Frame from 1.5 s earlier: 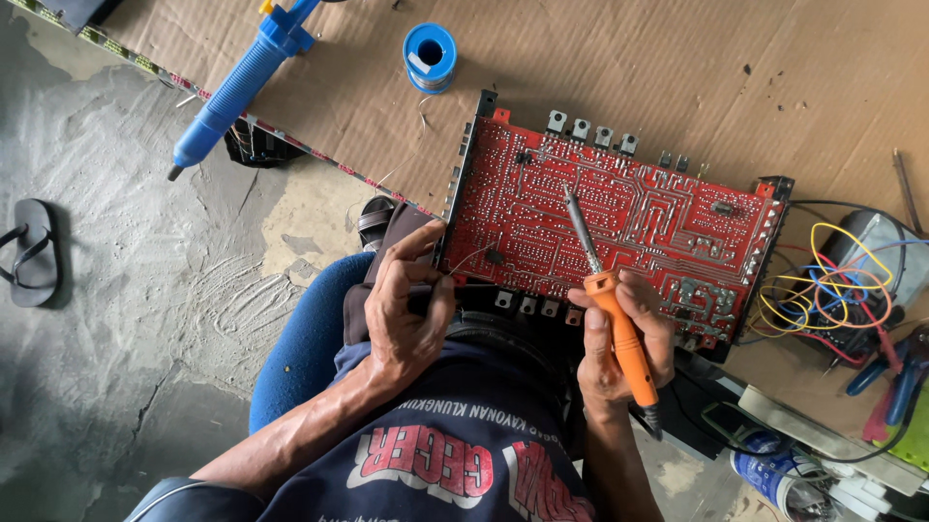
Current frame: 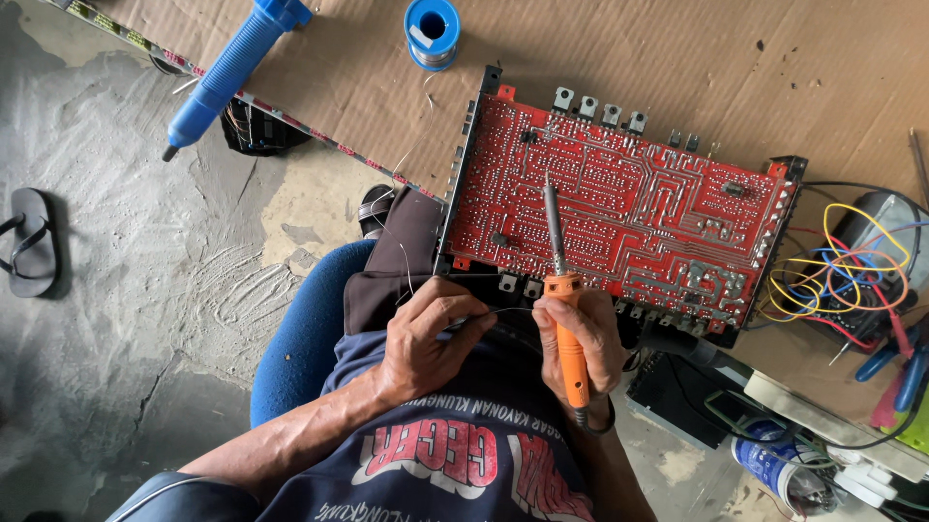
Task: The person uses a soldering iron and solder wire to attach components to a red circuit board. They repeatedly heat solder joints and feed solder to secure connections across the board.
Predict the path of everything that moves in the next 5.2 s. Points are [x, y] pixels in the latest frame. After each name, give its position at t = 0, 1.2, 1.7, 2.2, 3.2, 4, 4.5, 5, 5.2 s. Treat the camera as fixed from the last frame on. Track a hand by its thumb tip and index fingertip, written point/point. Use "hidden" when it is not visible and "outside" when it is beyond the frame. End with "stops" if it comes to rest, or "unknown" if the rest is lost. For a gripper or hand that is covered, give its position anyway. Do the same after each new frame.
orange-handled soldering iron: [565, 297] [594, 352] [595, 351] [594, 353] [592, 356] [580, 327] [613, 303] [607, 292] [608, 294]
strand of solder wire: [496, 310] [475, 272] [476, 272] [476, 271] [476, 272] [523, 337] [489, 301] [511, 315] [511, 310]
left hand: [492, 314]/[486, 309] [468, 279]/[464, 281] [469, 280]/[466, 280] [468, 281]/[465, 281] [471, 280]/[467, 280] [514, 340]/[507, 333] [481, 307]/[476, 304] [496, 319]/[503, 288] [495, 314]/[499, 288]
right hand: [535, 311]/[550, 299] [609, 357]/[608, 350] [608, 358]/[604, 349] [604, 362]/[601, 352] [601, 362]/[597, 356] [563, 344]/[571, 341] [567, 315]/[591, 308] [561, 303]/[591, 292] [562, 302]/[592, 293]

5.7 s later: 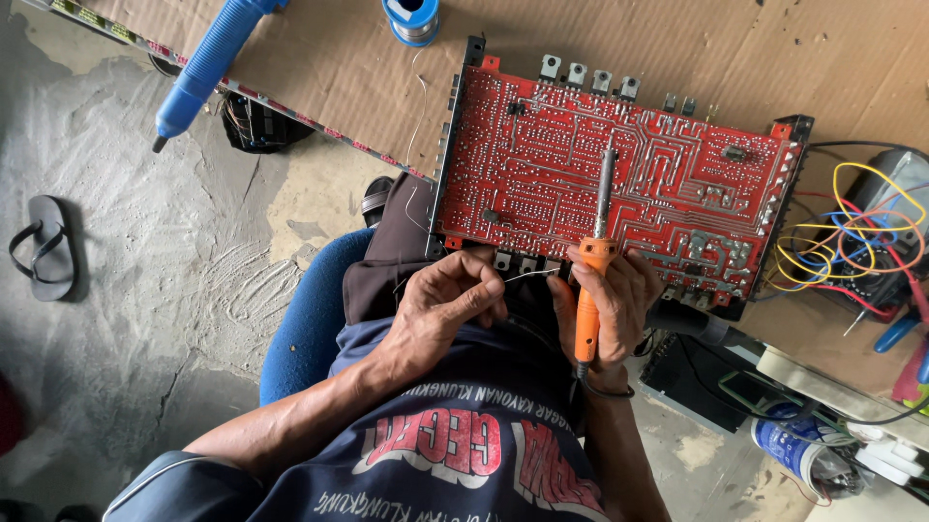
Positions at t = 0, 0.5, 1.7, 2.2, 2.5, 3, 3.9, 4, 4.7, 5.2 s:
orange-handled soldering iron: [595, 261] [594, 277] [570, 313] [607, 304] [597, 303] [568, 310] [568, 309] [568, 309] stops
strand of solder wire: [514, 280] [503, 290] [431, 249] [420, 275] [423, 262] [426, 252] stops
left hand: [503, 284]/[504, 288] [491, 289]/[487, 286] [422, 262]/[411, 263] [410, 285]/[400, 289] [414, 271]/[409, 273] [421, 259]/[412, 262] stops
right hand: [553, 274]/[578, 261] [543, 300]/[570, 280] [582, 319]/[581, 312] [625, 315]/[631, 301] [609, 319]/[616, 301] [576, 320]/[580, 311] [578, 319]/[580, 307] [576, 319]/[579, 308] [575, 318]/[577, 308] [566, 322]/[568, 311]

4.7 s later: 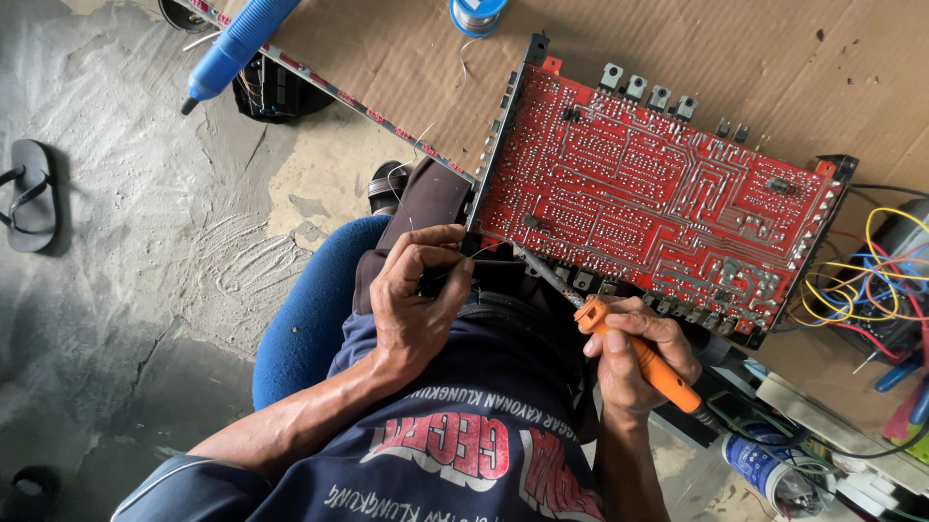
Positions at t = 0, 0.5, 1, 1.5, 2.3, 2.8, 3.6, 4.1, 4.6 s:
orange-handled soldering iron: [605, 325] [603, 327] [620, 320] [597, 322] [637, 268] [627, 287] [666, 258] [670, 257] [622, 291]
strand of solder wire: [478, 252] [479, 255] [505, 318] [536, 334] [494, 288] [560, 295] [459, 259] [459, 262] [566, 302]
left hand: [471, 259]/[462, 262] [473, 261]/[463, 264] [503, 321]/[496, 321] [526, 336]/[521, 332] [488, 299]/[480, 293] [555, 297]/[555, 292] [546, 273]/[547, 273] [548, 294]/[546, 295] [552, 306]/[554, 296]
right hand: [613, 335]/[615, 325] [608, 339]/[610, 328] [590, 354]/[614, 332] [566, 335]/[583, 320] [583, 279]/[620, 267] [576, 298]/[610, 291] [627, 265]/[651, 257] [630, 272]/[654, 257] [589, 308]/[608, 297]

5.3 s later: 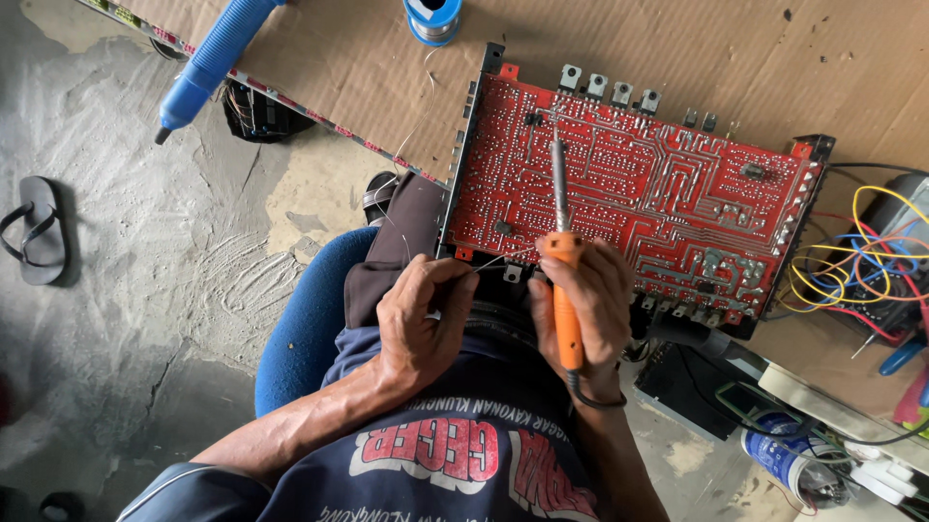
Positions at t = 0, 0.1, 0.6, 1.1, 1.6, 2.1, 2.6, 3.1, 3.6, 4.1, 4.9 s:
orange-handled soldering iron: [560, 254] [547, 247] [542, 255] [607, 318] [605, 319] [605, 318] [606, 319] [632, 298] [714, 265] [805, 269] [829, 285]
strand of solder wire: [488, 264] [480, 264] [479, 260] [488, 260] [490, 258] [491, 258] [492, 257] [517, 290] [473, 211] [492, 145] [499, 105]
left hand: [469, 276]/[468, 272] [466, 275]/[466, 269] [467, 271]/[463, 269] [489, 263]/[476, 278] [485, 264]/[478, 279] [485, 261]/[479, 277] [487, 261]/[480, 276] [508, 301]/[495, 307] [448, 228]/[441, 231] [464, 166]/[469, 162] [469, 125]/[469, 126]
right hand: [533, 282]/[544, 264] [519, 273]/[527, 249] [524, 275]/[527, 257] [616, 333]/[619, 314] [615, 333]/[615, 315] [618, 335]/[618, 318] [618, 332]/[618, 314] [609, 333]/[639, 312] [662, 285]/[702, 273] [740, 276]/[798, 265] [767, 286]/[816, 288]

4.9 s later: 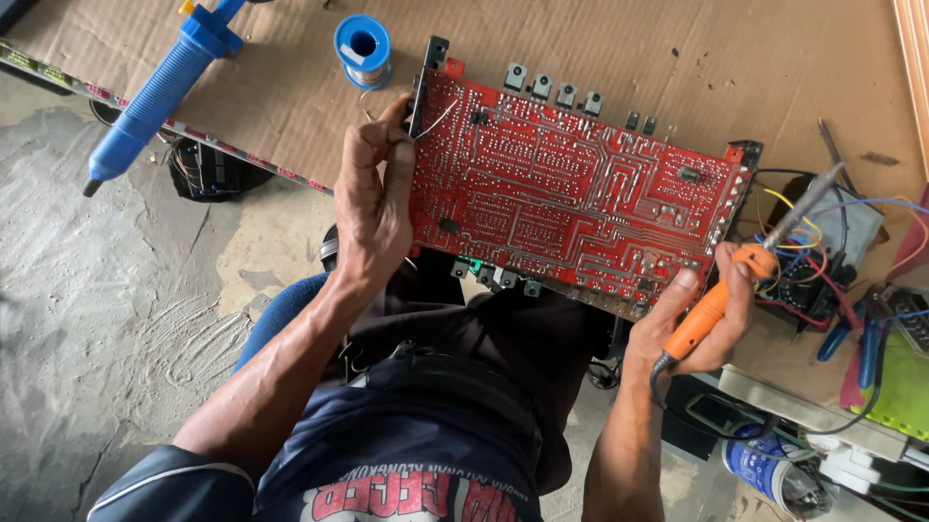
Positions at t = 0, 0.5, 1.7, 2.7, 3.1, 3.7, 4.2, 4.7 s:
orange-handled soldering iron: [748, 268] [752, 300] [757, 311] [762, 303] [758, 282] [735, 269] [703, 224] [643, 271]
red circuit board: [572, 197] [576, 204] [576, 212] [588, 213] [573, 206] stops
strand of solder wire: [430, 128] [373, 126] [367, 122] [382, 127] [407, 127] [393, 179] [379, 117] [389, 168]
left hand: [403, 147]/[403, 148] [366, 149]/[377, 149] [354, 157]/[365, 157] [377, 148]/[382, 155] [391, 149]/[395, 155] [431, 216]/[431, 216] [533, 137]/[520, 132] [549, 107]/[539, 111]
right hand: [696, 277]/[737, 272] [698, 299]/[746, 302] [690, 309]/[751, 316] [690, 299]/[752, 305] [692, 284]/[748, 282] [679, 278]/[722, 268] [669, 245]/[696, 223] [595, 288]/[629, 272]

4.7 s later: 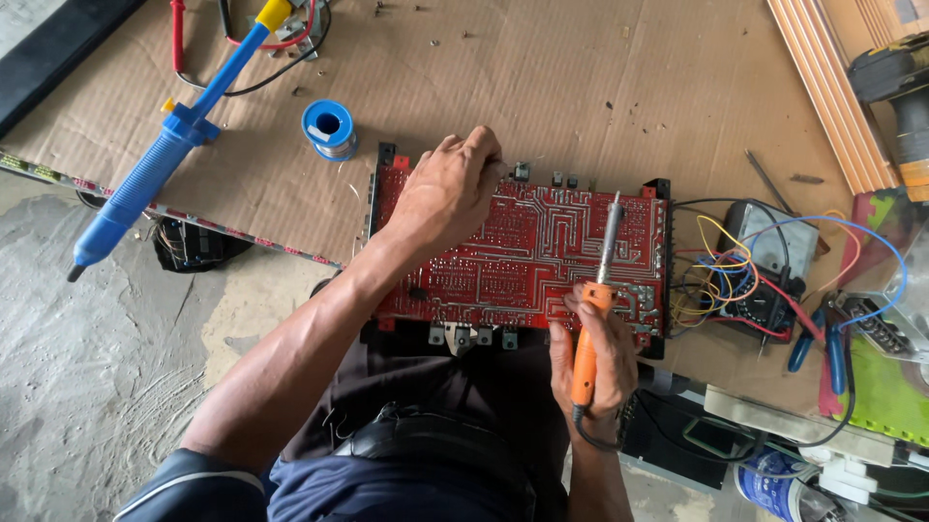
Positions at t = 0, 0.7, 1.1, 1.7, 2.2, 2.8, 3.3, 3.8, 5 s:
orange-handled soldering iron: [597, 304] [592, 285] [606, 299] [634, 296] [620, 306] [663, 292] [647, 297] [641, 295] [635, 294]
strand of solder wire: [357, 232] [354, 240] [492, 209] [490, 207] [350, 292] [360, 224] [355, 272] stops
left hand: [497, 166]/[489, 169] [481, 211]/[482, 199] [482, 212]/[479, 207] [478, 215]/[464, 215] [535, 316]/[527, 314] [538, 259]/[535, 254] [542, 228]/[534, 228] [542, 225]/[535, 233] [533, 236]/[530, 241]
right hand: [556, 325]/[583, 307] [586, 310]/[610, 276] [612, 313]/[623, 296] [625, 316]/[651, 298] [591, 333]/[610, 323] [653, 324]/[666, 308] [650, 312]/[659, 294] [637, 308]/[649, 291] [629, 309]/[641, 294]

